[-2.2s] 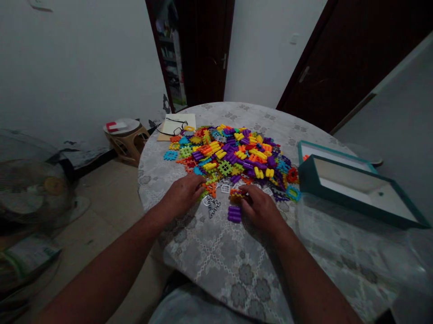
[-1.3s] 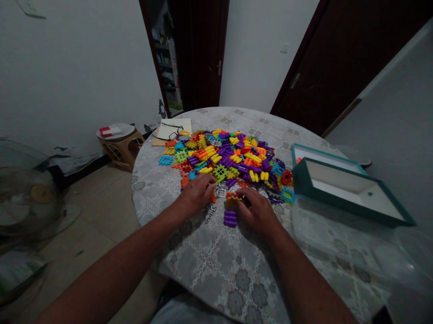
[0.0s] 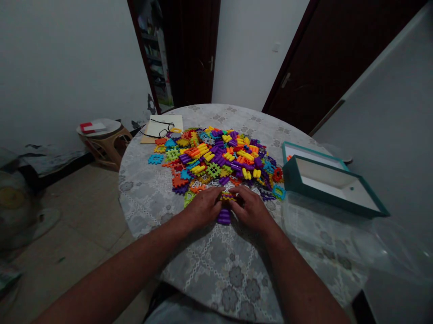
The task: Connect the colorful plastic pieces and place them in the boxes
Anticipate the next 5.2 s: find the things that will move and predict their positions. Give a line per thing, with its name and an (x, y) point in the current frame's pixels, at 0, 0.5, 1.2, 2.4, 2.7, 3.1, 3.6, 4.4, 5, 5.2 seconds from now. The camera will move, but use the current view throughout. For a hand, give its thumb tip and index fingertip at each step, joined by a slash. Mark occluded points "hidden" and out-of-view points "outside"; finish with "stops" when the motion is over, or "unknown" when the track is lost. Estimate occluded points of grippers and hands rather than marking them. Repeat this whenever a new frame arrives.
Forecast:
stack of flat toothed pieces: (228, 196) (228, 197) (230, 195) (305, 171) (304, 171) (302, 168) stops
purple ridged block: (224, 217) (224, 217) (224, 217) (224, 217) (224, 217) (224, 217) (224, 217) (225, 219) (237, 208) (234, 209)
green triangular toothed piece: (189, 198) (189, 198) (189, 198) hidden hidden hidden hidden (190, 199) (212, 200) (212, 200)
left hand: (220, 201)/(227, 189) (220, 203)/(229, 188) (225, 200)/(228, 192) (218, 191)/(219, 189) (219, 192)/(219, 191) (218, 190)/(217, 189) (209, 182)/(211, 181) (195, 219)/(194, 197) (202, 197)/(207, 189) (189, 190)/(185, 173)
right hand: (231, 201)/(227, 195) (230, 203)/(227, 195) (231, 202)/(231, 198) (299, 172)/(302, 175) (290, 166)/(293, 169) (290, 167)/(292, 171) (307, 166)/(308, 167) (224, 225)/(219, 212) (233, 209)/(232, 206) (231, 211)/(227, 203)

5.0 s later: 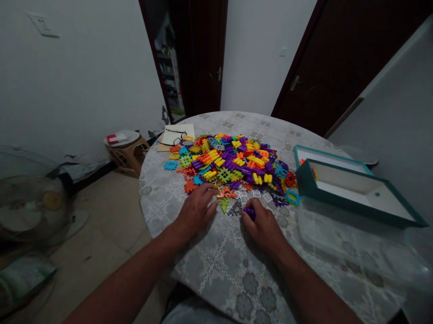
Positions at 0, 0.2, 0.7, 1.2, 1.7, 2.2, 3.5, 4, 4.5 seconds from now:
purple ridged block: (249, 212) (246, 213) (247, 210) (262, 201) (253, 207) (248, 190) (277, 167) (313, 137) (298, 153)
small yellow ridged block: hidden hidden hidden hidden hidden (269, 177) (268, 173) (308, 146) (321, 158)
blue square toothed piece: (198, 180) (197, 180) (232, 192) (246, 211) stops
red-orange square toothed piece: (189, 187) hidden hidden hidden hidden (219, 208) (217, 211) stops
purple square toothed piece: hidden (197, 188) (212, 198) (229, 208) stops
left hand: (215, 201)/(219, 193) (202, 194)/(198, 177) (240, 201)/(232, 183) (240, 187)/(243, 182) (236, 192)/(244, 189) (229, 177)/(230, 178) (233, 178)/(233, 182) stops
right hand: (245, 213)/(244, 210) (243, 215)/(239, 206) (245, 211)/(239, 204) (258, 201)/(254, 192) (248, 206)/(242, 197) (246, 192)/(250, 189) (270, 168)/(273, 171) (305, 139)/(308, 140) (311, 140)/(315, 140)

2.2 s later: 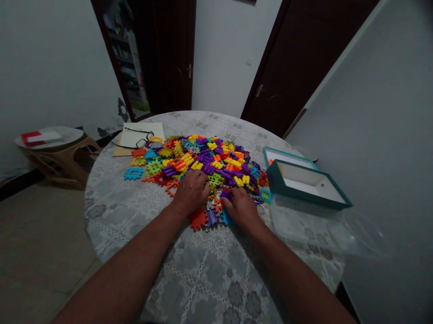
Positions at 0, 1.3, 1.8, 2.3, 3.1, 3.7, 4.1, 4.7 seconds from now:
purple ridged block: (227, 194) (253, 170) (279, 141) (269, 156) stops
small yellow ridged block: (246, 180) (245, 177) (276, 150) (287, 160) stops
yellow ridged block: (238, 182) (238, 182) (238, 182) (238, 182) (235, 181) (239, 182) (221, 190) (222, 192)
left hand: (207, 184)/(208, 185) (211, 184)/(211, 188) (210, 185)/(212, 188) (211, 185)/(212, 188) (210, 186)/(211, 188) (214, 189)/(214, 188) (215, 194)/(217, 190) (218, 198)/(226, 187)
right hand: (225, 198)/(228, 194) (247, 172)/(249, 174) (273, 143)/(275, 144) (277, 144)/(280, 144) (236, 186)/(232, 175) (240, 184)/(238, 180) (225, 193)/(222, 187) (222, 200)/(222, 187)

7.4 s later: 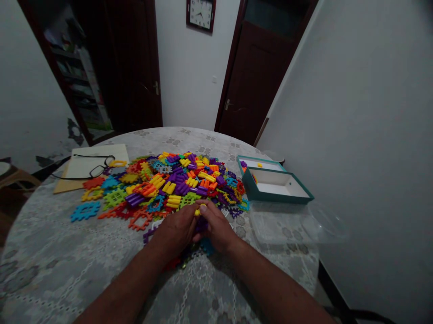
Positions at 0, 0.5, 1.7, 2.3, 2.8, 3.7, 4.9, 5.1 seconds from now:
yellow ridged block: (198, 212) (205, 206) (257, 165) stops
purple ridged block: hidden hidden (200, 191) (198, 192) (207, 207) (205, 212) hidden hidden
purple ridged block: hidden hidden (182, 190) (182, 190) (185, 195) (185, 199) (187, 202) (190, 204)
left hand: (196, 216)/(203, 210) (191, 217)/(201, 202) (185, 209)/(190, 206) (184, 207)/(187, 202) (189, 211)/(190, 209) (192, 204)/(192, 201) (192, 205)/(193, 194) (193, 208)/(195, 196)

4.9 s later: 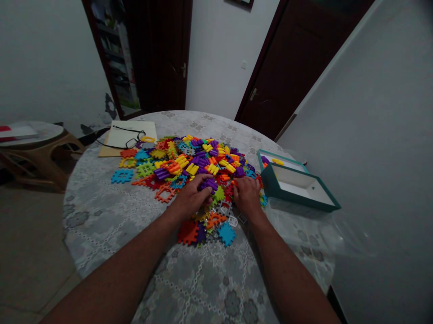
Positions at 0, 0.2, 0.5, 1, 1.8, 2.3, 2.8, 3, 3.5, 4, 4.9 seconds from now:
purple ridged block: (208, 184) (211, 186) (219, 192) (222, 194) (281, 151) (276, 155) (272, 159) stops
red-orange square toothed piece: (187, 232) (187, 232) (187, 232) (187, 232) (187, 232) (187, 232) (187, 232) (187, 232) (187, 232) (187, 232) (196, 236)
left hand: (213, 188)/(214, 178) (214, 190)/(216, 180) (218, 195)/(223, 183) (219, 199)/(222, 177) (212, 191)/(216, 187) (208, 188)/(212, 188) (206, 187)/(211, 187) (205, 188)/(210, 187) (207, 191)/(212, 190) (201, 188)/(205, 185) (199, 252)/(204, 211)
right hand: (235, 186)/(232, 179) (235, 184)/(232, 179) (225, 188)/(219, 187) (215, 194)/(215, 189) (274, 148)/(279, 148) unknown

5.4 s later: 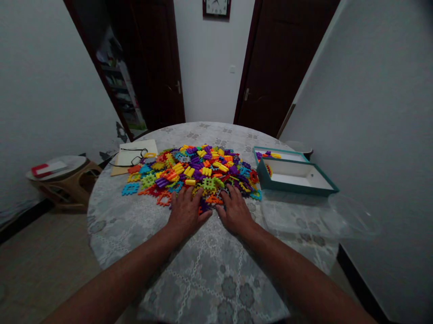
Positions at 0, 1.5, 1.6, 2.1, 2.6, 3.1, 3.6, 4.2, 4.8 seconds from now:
blue square toothed piece: hidden (234, 204) (234, 205) (229, 208) (231, 203) (232, 201) (214, 213) (214, 220) (215, 219)
purple square toothed piece: (204, 205) (201, 193) stops
gray toothed piece: hidden hidden hidden (216, 212) (212, 212) (217, 224) (213, 216) (213, 223) (215, 223)
left hand: (209, 210)/(203, 190) (199, 193)/(202, 184) (197, 192)/(200, 182) (202, 195)/(202, 186) (207, 210)/(209, 208) (211, 222)/(214, 224) (208, 220)/(214, 207) (209, 224)/(210, 223) (211, 224)/(211, 222)
right hand: (218, 205)/(220, 192) (229, 202)/(228, 185) (229, 203)/(227, 186) (224, 211)/(217, 193) (236, 199)/(230, 194) (235, 207)/(235, 207) (222, 213)/(219, 217) (220, 207)/(214, 201) (228, 191)/(224, 182)

